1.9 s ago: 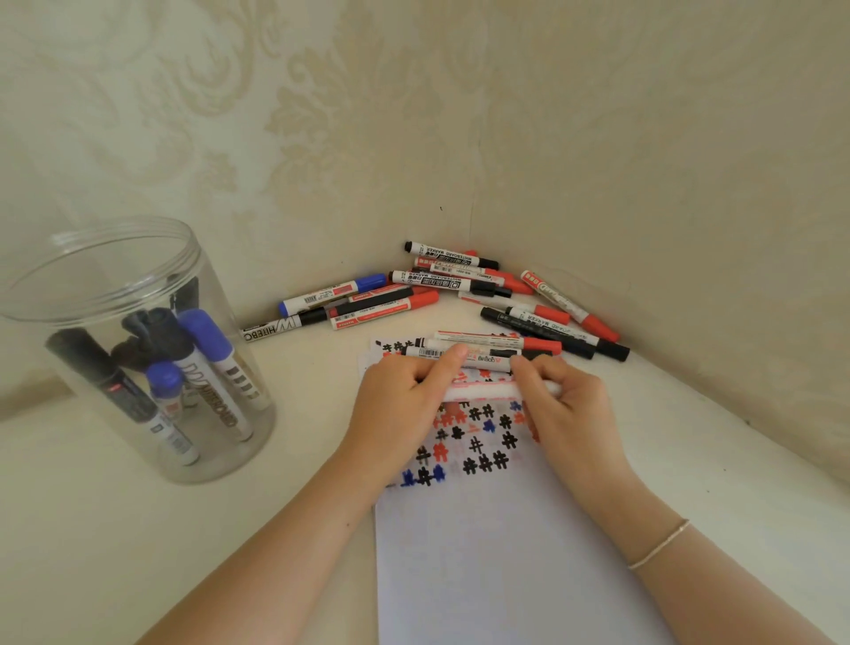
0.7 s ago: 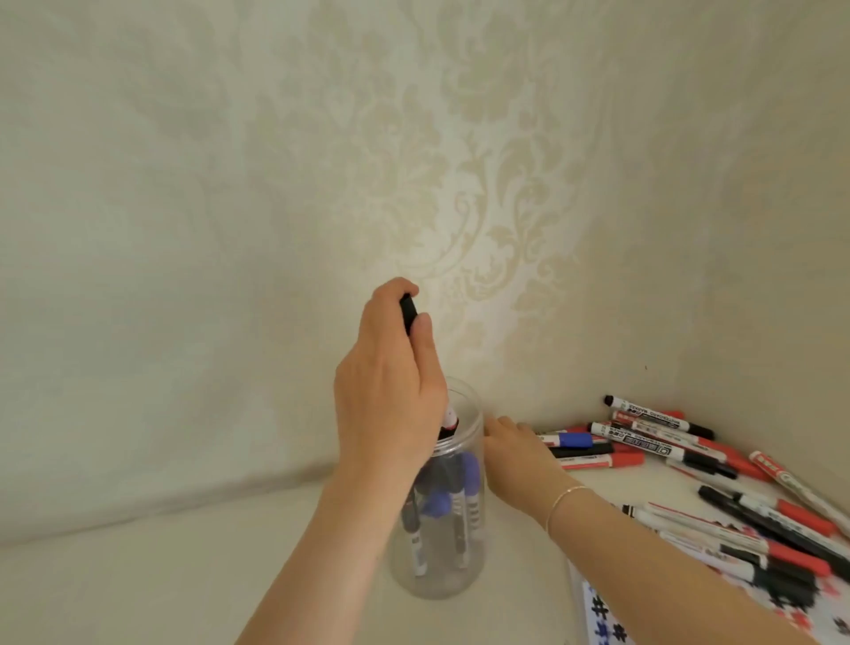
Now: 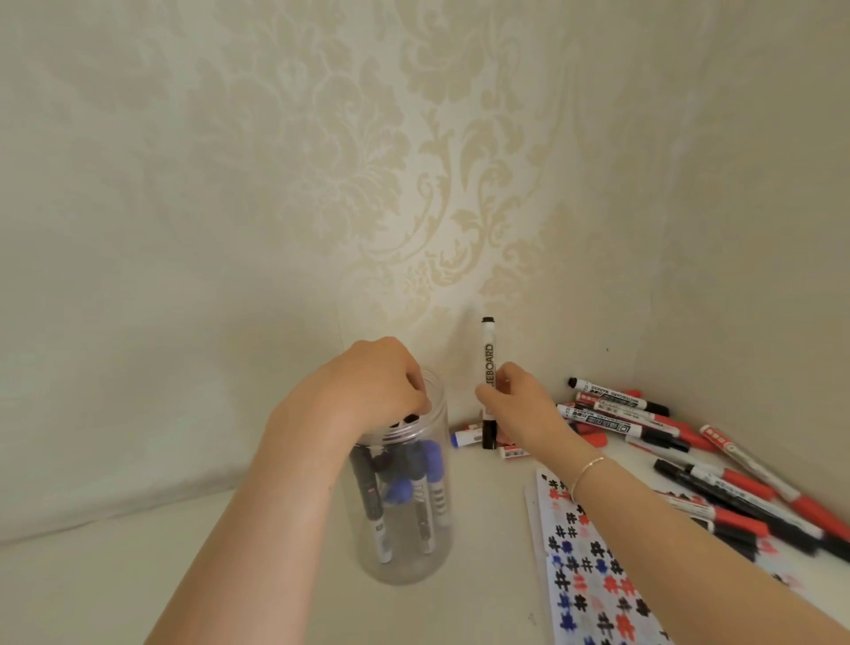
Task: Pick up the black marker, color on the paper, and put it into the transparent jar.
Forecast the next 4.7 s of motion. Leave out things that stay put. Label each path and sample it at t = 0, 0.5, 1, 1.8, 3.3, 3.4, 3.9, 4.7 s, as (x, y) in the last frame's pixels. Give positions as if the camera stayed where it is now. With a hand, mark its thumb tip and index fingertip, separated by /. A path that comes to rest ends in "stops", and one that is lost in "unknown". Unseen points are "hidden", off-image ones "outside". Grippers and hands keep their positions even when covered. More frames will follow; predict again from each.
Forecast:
black-capped whiteboard marker: (489, 382) (625, 398) (673, 430) (691, 430) (818, 587) (816, 587) (822, 584) outside
left hand: (420, 401)/(426, 406) (595, 443)/(572, 445) (640, 456)/(647, 490) (663, 457)/(667, 474) (725, 615)/(645, 567) (722, 612)/(644, 568) (725, 615)/(646, 572) (676, 549)/(669, 545)
right hand: (480, 387)/(495, 395) (563, 401)/(585, 411) (598, 417)/(613, 448) (623, 419)/(647, 445) (728, 589)/(761, 613) (734, 592)/(774, 618) (742, 594)/(768, 615) (756, 537)/(783, 578)

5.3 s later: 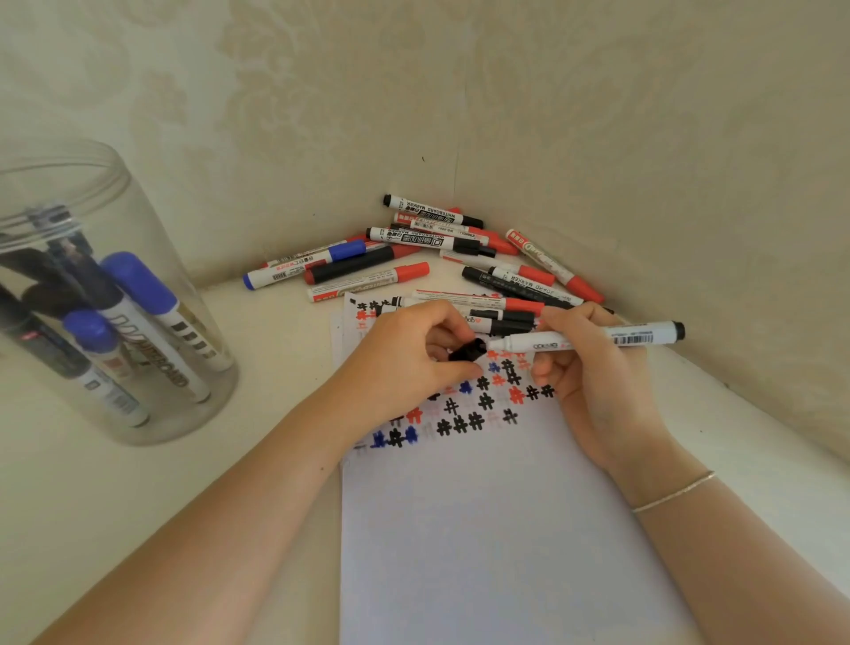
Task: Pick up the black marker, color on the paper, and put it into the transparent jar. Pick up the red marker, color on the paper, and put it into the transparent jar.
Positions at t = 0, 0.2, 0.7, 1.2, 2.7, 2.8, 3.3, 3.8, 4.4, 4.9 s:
black-capped whiteboard marker: (584, 338) (561, 343) (530, 339) (508, 355) outside (38, 165) (142, 300) (139, 276) stops
white marker with red cap: (369, 283) (369, 283) (369, 283) (369, 283) (369, 283) (363, 281) (208, 157) (336, 126) (402, 157) (443, 178)
left hand: (488, 371)/(481, 338) (487, 371)/(491, 342) (496, 331)/(501, 352) (457, 321)/(452, 373) outside outside (129, 242)/(133, 253) (318, 184)/(286, 171) (380, 207)/(389, 251) (423, 227)/(422, 273)
right hand: (542, 309)/(559, 331) (526, 315)/(542, 333) (560, 290)/(564, 308) (533, 302)/(553, 355) (338, 284)/(325, 265) (336, 282)/(327, 271) (218, 123)/(232, 125) (346, 108)/(358, 114) (323, 181)/(363, 206) (366, 193)/(387, 223)

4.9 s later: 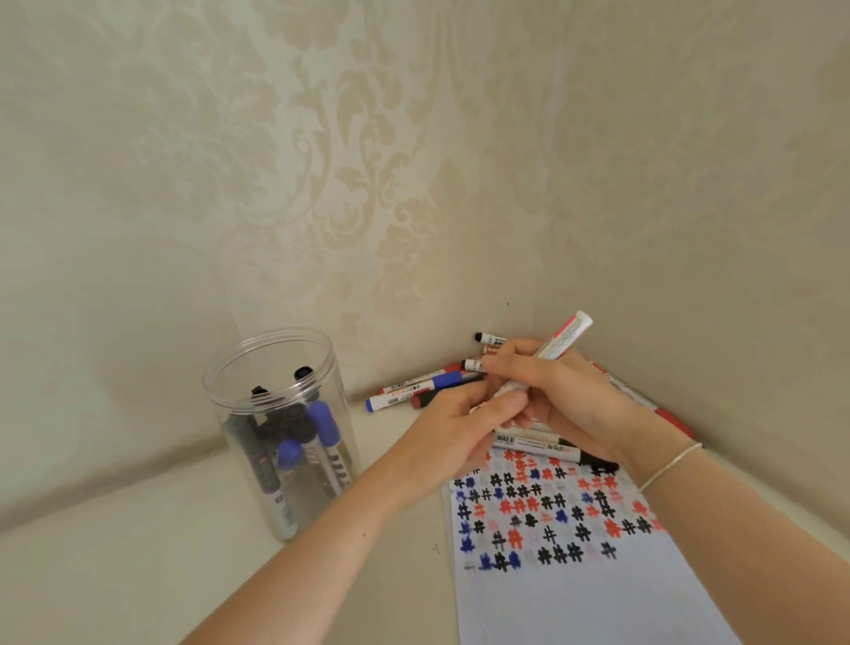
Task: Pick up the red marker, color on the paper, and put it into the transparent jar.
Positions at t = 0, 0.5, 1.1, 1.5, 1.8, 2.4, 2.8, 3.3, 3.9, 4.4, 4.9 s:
white marker with red cap: (542, 356) (662, 424) (685, 483) (679, 483) (674, 487) (678, 484) (692, 481) (699, 486) (648, 475) (610, 481) (511, 355)
left hand: (526, 387)/(524, 419) (573, 440)/(560, 453) (613, 505)/(564, 495) (612, 512)/(562, 498) (611, 511)/(559, 497) (612, 513)/(560, 498) (612, 512)/(563, 493) (599, 490)/(595, 472) (609, 484)/(620, 472) (586, 445)/(572, 483) (503, 330)/(476, 321)
right hand: (481, 359)/(498, 382) (575, 422)/(603, 429) (638, 490)/(645, 508) (634, 489)/(658, 512) (628, 493)/(650, 516) (631, 494)/(649, 516) (629, 477)/(652, 501) (664, 455)/(673, 476) (677, 439)/(625, 465) (630, 447)/(636, 485) (551, 326)/(571, 351)

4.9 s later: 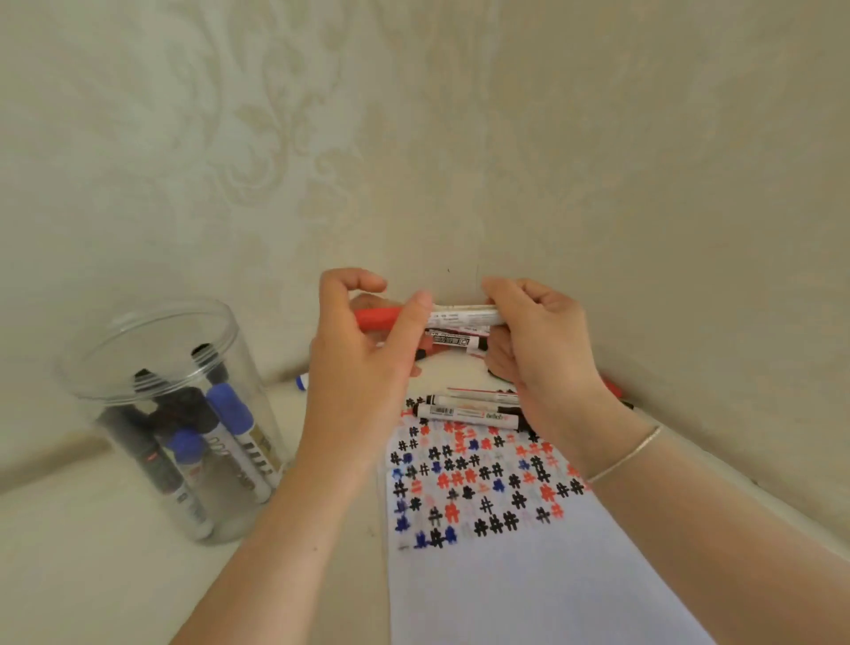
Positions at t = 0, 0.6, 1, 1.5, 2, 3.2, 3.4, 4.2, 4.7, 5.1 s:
white marker with red cap: (436, 318) (21, 225) (108, 275) (207, 372) (193, 432) (193, 432) (193, 432) hidden hidden hidden
black-bodied marker with red cap: (393, 359) (393, 359) (373, 364) (376, 369) (369, 294) (608, 316) (644, 374) (613, 427) stops
slim white marker with black cap and print: (458, 342) (458, 342) (439, 340) (433, 374) stops
left hand: (427, 290)/(397, 280) (38, 192)/outside (115, 207)/(108, 186) (204, 310)/(215, 321) (198, 231)/(191, 274) (515, 359)/(487, 369) (540, 424)/(517, 432) (558, 471)/(511, 467) stops
right hand: (483, 286)/(502, 312) (371, 377)/(363, 355) (356, 362)/(338, 353) (347, 370)/(327, 360) (375, 251)/(384, 245) (575, 277)/(558, 313) (557, 373)/(574, 385) (562, 443)/(587, 454) (563, 445)/(589, 459) (560, 443)/(580, 455)

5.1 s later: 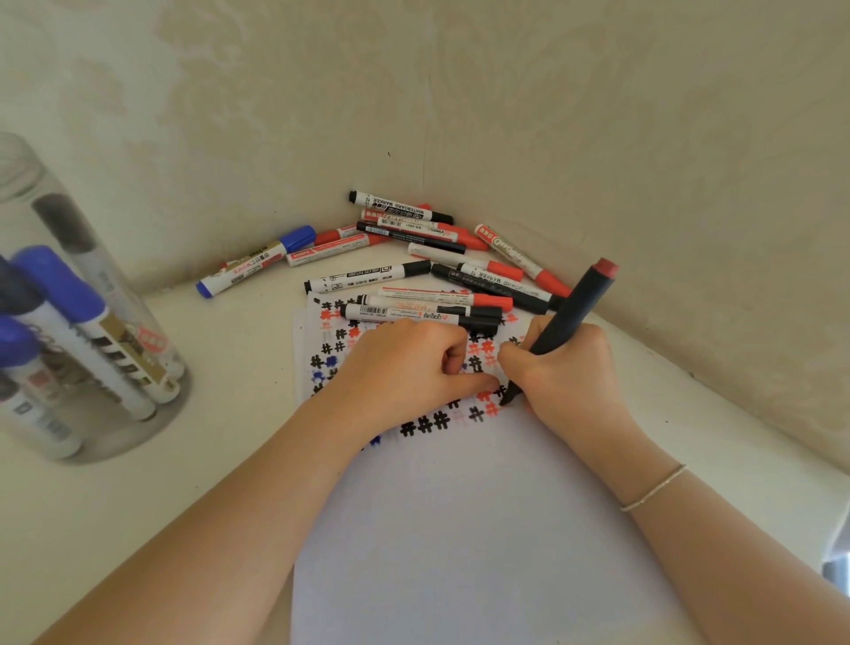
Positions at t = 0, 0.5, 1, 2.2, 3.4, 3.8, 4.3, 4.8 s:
black-bodied marker with red cap: (560, 330) (556, 333) (592, 328) (520, 333) (485, 316) (201, 47) outside (52, 234)
white marker with black cap: (421, 319) (421, 319) (421, 319) (421, 319) (421, 319) (412, 315) (157, 117) (188, 196)
left hand: (498, 374)/(446, 372) (501, 376)/(448, 375) (467, 337)/(479, 327) (481, 333)/(492, 337) (448, 304)/(453, 320) outside unknown
right hand: (502, 346)/(523, 357) (508, 349)/(531, 363) (565, 294)/(555, 304) (541, 290)/(550, 309) (516, 267)/(534, 309) (408, 317)/(398, 287) (162, 124)/(168, 123) (196, 184)/(190, 143)

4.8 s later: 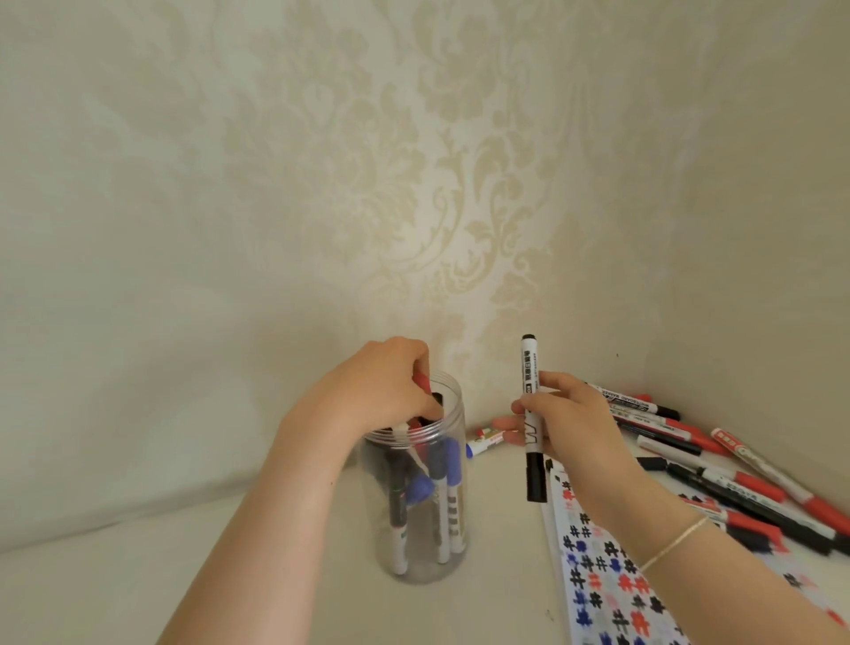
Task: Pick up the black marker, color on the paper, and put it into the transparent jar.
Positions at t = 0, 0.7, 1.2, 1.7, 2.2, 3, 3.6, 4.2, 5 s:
black-bodied marker with red cap: (432, 419) (428, 479) (433, 465) (439, 451) stops
white marker with black cap: (533, 418) (561, 434) (634, 391) (684, 428) (697, 431) outside outside stops
left hand: (437, 406)/(427, 394) (447, 446)/(445, 458) (647, 446)/(604, 463) (650, 454)/(663, 468) (664, 433)/(683, 474) (721, 530)/(703, 540) (805, 630)/(757, 611) (809, 631)/(753, 610) (814, 634)/(754, 610)
right hand: (522, 401)/(521, 374) (546, 416)/(551, 392) (604, 379)/(614, 380) (624, 419)/(657, 440) (630, 415)/(662, 437) (766, 475)/(765, 485) (830, 595)/outside (819, 596)/outside (826, 593)/outside

